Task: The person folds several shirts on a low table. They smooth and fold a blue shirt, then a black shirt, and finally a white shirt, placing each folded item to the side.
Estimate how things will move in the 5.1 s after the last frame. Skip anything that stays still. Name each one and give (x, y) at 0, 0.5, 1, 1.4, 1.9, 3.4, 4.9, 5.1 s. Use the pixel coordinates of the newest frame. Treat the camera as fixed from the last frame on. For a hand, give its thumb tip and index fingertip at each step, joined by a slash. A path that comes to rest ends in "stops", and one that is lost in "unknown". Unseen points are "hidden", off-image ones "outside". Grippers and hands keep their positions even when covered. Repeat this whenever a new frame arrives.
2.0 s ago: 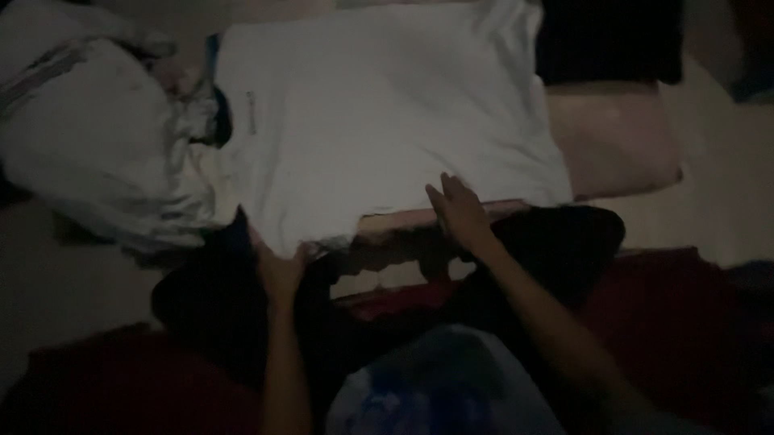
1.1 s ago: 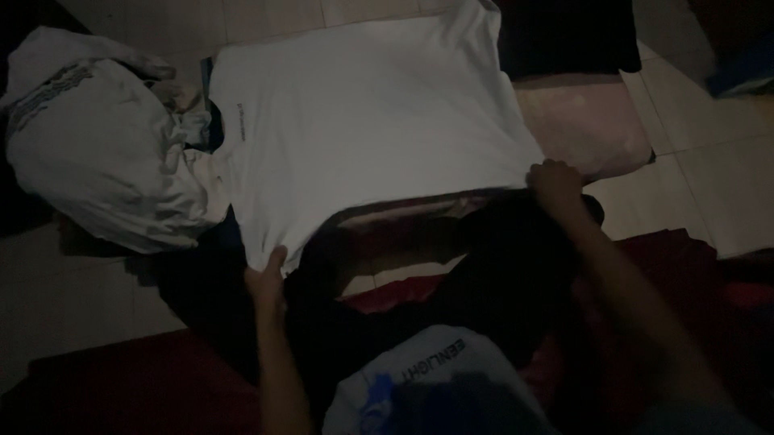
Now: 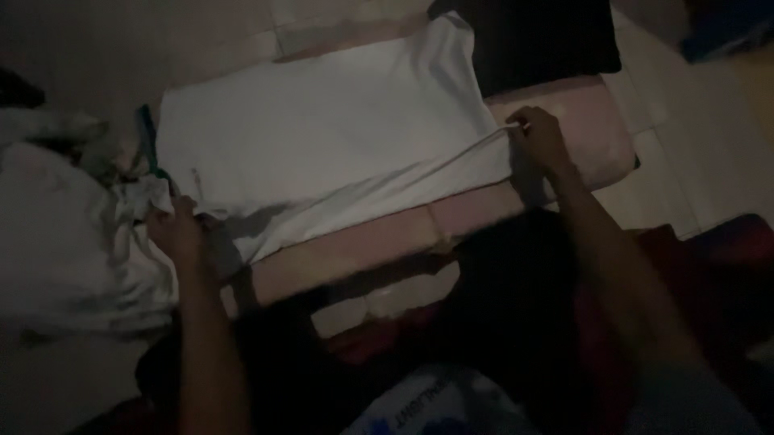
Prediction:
white T-shirt with blue collar and blue panel: (333, 143) (344, 147) (353, 135) (349, 134) (354, 151) (339, 177) (338, 178) (333, 186)
left hand: (184, 198)/(170, 203) (193, 195)/(188, 194) (211, 257)/(198, 261) (192, 251)/(186, 252) (180, 282)/(172, 282) (207, 248)/(201, 246) (359, 232)/(362, 215) (394, 221)/(390, 208)
right hand: (513, 130)/(513, 120) (512, 130)/(521, 114) (518, 150)/(536, 145) (530, 141)/(538, 135) (554, 144)/(560, 139) (275, 178)/(282, 168) (450, 192)/(448, 184) (510, 168)/(508, 156)

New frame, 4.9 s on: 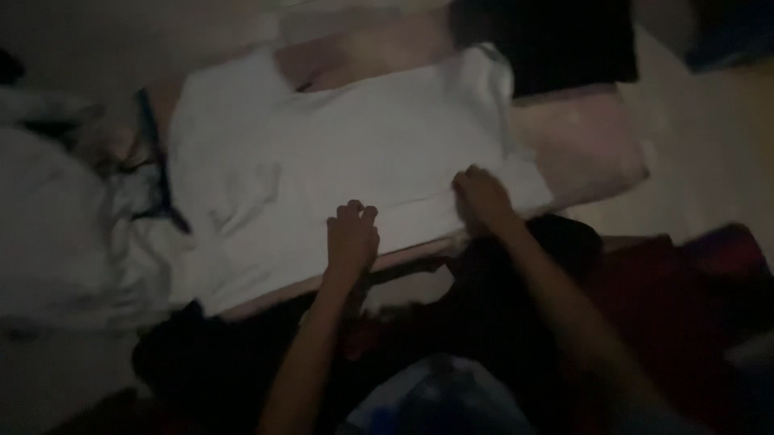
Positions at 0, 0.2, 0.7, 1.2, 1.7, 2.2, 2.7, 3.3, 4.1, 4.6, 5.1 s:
white T-shirt with blue collar and blue panel: (351, 175) (345, 183) (352, 186) (348, 176) (360, 171) (367, 185) (367, 172) (360, 189) (362, 206) (357, 212) (348, 212)
left hand: (370, 228)/(373, 211) (405, 218)/(401, 205) (412, 201)/(405, 198) (400, 198)/(391, 193) (330, 167)/(328, 136) (302, 112)/(313, 91) (254, 115)/(252, 112) (267, 182)/(278, 169) (301, 245)/(272, 235) (316, 174)/(299, 158) (453, 158)/(440, 134)
right hand: (460, 191)/(458, 183) (519, 168)/(517, 156) (525, 165)/(535, 164) (518, 172)/(531, 161) (453, 108)/(451, 92) (450, 108)/(450, 91) (472, 90)/(476, 90) (487, 105)/(485, 98) (509, 149)/(516, 126) (491, 123)/(507, 123) (503, 120)/(499, 123)

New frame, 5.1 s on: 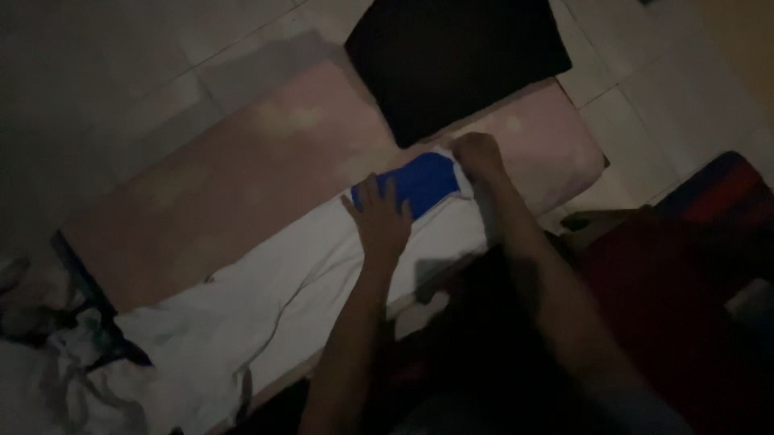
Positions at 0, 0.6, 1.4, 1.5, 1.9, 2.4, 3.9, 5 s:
white T-shirt with blue collar and blue panel: (312, 280) (308, 280) (310, 276) (311, 275) (314, 274) (323, 267) (344, 255) (318, 269)
left hand: (407, 201)/(389, 178) (402, 207)/(384, 182) (412, 203)/(397, 172) (427, 202)/(416, 167) (446, 206)/(437, 175) (438, 203)/(432, 190) (243, 268)/(229, 253) (163, 278)/(168, 276)
right hand: (455, 144)/(453, 145) (444, 131)/(450, 138) (478, 170)/(484, 165) (473, 178)/(480, 165) (470, 183)/(481, 171) (487, 175)/(485, 167) (302, 267)/(289, 239) (214, 250)/(219, 246)

